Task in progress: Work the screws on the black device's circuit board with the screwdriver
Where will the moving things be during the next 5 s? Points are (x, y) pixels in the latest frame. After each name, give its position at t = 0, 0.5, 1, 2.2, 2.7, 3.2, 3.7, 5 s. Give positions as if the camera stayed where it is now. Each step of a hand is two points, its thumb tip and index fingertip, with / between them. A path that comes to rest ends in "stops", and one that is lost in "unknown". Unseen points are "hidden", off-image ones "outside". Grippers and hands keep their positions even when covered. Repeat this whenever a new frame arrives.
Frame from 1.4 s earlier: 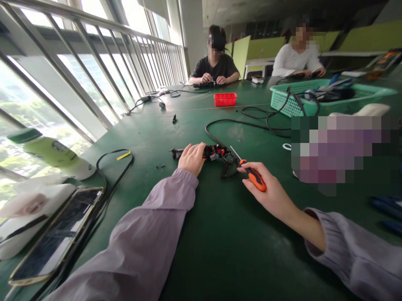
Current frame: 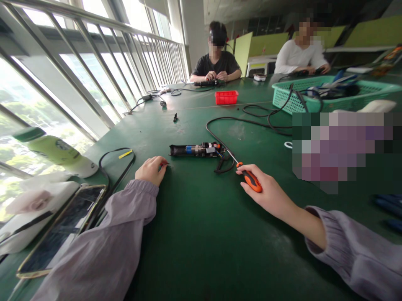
black corded device with exposed circuit board: (196, 150) (196, 150) (196, 152) (196, 153) (197, 152) (196, 152) (196, 152) (195, 159)
orange and black screwdriver: (245, 171) (246, 173) (241, 182) (239, 182) (238, 182) (238, 182) (238, 182) (249, 172)
small dark screw: (166, 165) (196, 158) (202, 151) hidden hidden hidden hidden hidden
left hand: (165, 165)/(166, 164) (195, 160)/(196, 160) (202, 151)/(200, 150) (208, 156)/(210, 156) (208, 158)/(211, 157) (208, 158)/(210, 158) (208, 157)/(212, 154) (206, 163)/(199, 154)
right hand: (244, 185)/(240, 173) (242, 180)/(238, 172) (240, 190)/(233, 184) (239, 192)/(231, 183) (238, 193)/(230, 183) (237, 194)/(230, 183) (237, 194)/(230, 184) (251, 180)/(251, 172)

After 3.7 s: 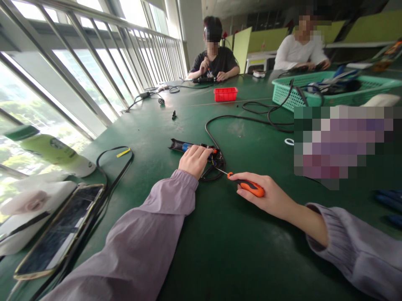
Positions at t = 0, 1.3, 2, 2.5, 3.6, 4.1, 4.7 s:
black corded device with exposed circuit board: (196, 150) (195, 157) stops
orange and black screwdriver: (239, 180) (250, 169) (249, 170) (251, 171) (251, 171) (251, 171) (251, 168)
left hand: (209, 154)/(212, 151) (206, 161)/(199, 151) (209, 161)/(200, 152) stops
right hand: (238, 192)/(231, 181) (253, 177)/(252, 169) (252, 177)/(252, 170) (257, 175)/(258, 166) (260, 173)/(256, 163) (257, 175)/(257, 162) (255, 176)/(259, 159)

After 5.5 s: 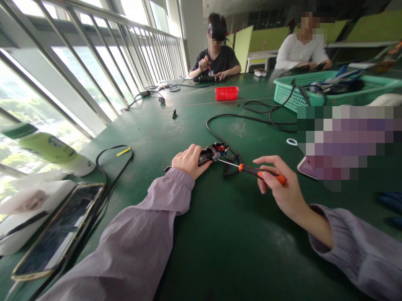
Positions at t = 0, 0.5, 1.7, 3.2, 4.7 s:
right hand: (259, 173)/(255, 165) (263, 171)/(262, 161) (262, 172)/(263, 158) (269, 167)/(256, 166) (268, 167)/(256, 165)

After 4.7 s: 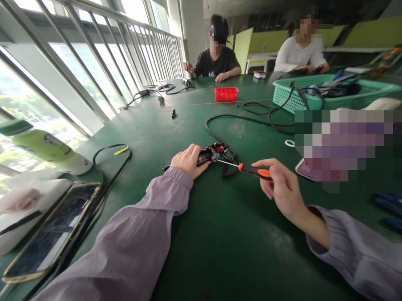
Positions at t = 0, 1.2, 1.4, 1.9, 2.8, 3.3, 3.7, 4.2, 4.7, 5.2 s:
right hand: (267, 168)/(255, 166) (256, 180)/(262, 162) (255, 177)/(252, 168) (260, 176)/(264, 161) (263, 171)/(256, 167) (259, 174)/(262, 164) (260, 174)/(265, 162) (258, 177)/(259, 166) (256, 177)/(260, 165) (256, 179)/(258, 168)

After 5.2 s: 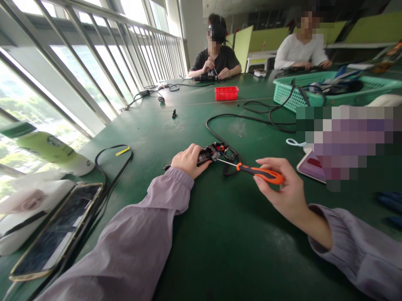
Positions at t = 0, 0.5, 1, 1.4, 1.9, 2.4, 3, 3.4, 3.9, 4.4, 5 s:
orange and black screwdriver: (251, 170) (251, 177) (254, 171) (253, 170) (255, 166) (255, 165) (255, 165) (255, 165) (254, 170) (255, 165) (247, 180)
right hand: (256, 178)/(259, 166) (256, 180)/(250, 179) (260, 172)/(253, 171) (260, 171)/(256, 164) (265, 165)/(261, 159) (263, 166)/(264, 157) (262, 168)/(266, 156) (263, 166)/(265, 156) (267, 162)/(254, 165) (268, 164)/(264, 157) (248, 193)/(239, 184)

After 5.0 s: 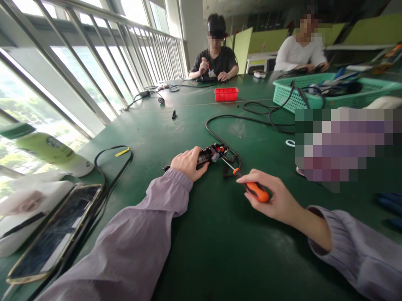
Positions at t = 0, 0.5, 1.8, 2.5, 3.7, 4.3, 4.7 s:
black corded device with exposed circuit board: (196, 159) (168, 155) (123, 147) (199, 148) (198, 144) stops
orange and black screwdriver: (247, 181) (234, 198) (232, 192) (253, 158) (249, 160) (247, 161) (255, 157)
left hand: (207, 163)/(200, 153) (179, 157)/(172, 145) (133, 148)/(127, 138) (205, 154)/(208, 143) (152, 152)/(156, 152) (150, 149)/(155, 150) (150, 147)/(154, 149)
right hand: (248, 194)/(239, 185) (241, 217)/(231, 208) (240, 211)/(228, 201) (251, 168)/(248, 162) (246, 167)/(241, 161) (245, 172)/(241, 160) (258, 161)/(250, 158)

